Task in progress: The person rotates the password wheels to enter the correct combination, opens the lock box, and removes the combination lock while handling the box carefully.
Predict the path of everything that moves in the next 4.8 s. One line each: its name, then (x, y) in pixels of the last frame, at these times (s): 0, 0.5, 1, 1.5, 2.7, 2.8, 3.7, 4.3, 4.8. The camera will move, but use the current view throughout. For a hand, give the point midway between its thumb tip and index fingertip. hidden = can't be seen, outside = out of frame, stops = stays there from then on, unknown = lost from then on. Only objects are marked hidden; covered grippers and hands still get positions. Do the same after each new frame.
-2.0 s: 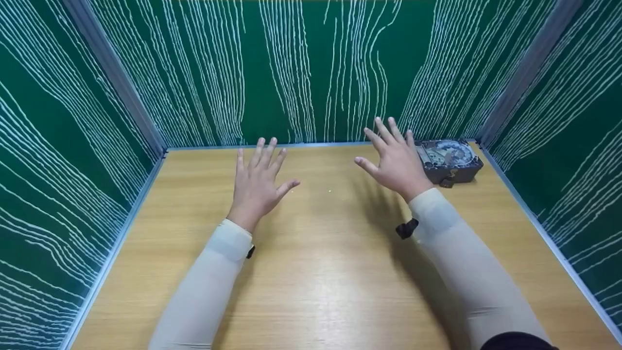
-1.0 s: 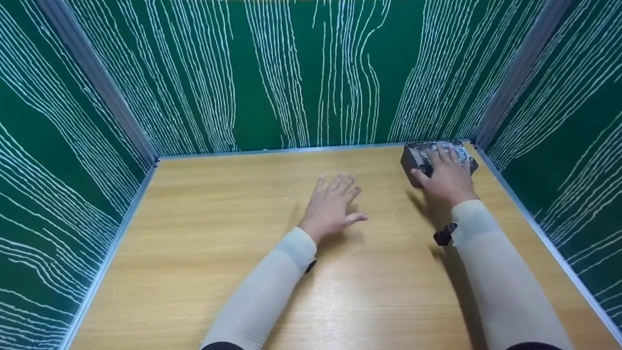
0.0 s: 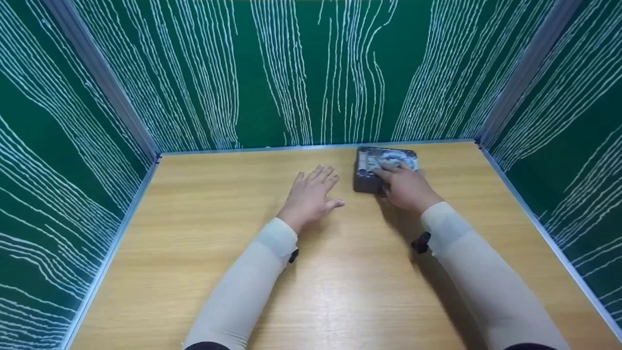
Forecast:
dark patterned tin lock box: (386, 167) (325, 182) (316, 188) (320, 188) stops
left hand: (354, 187) (328, 193) (318, 196) (320, 199) (330, 221) (330, 221) (329, 210) (333, 208) (335, 208)
right hand: (390, 177) (335, 191) (329, 201) (342, 203) (339, 224) (339, 225) (339, 211) stops

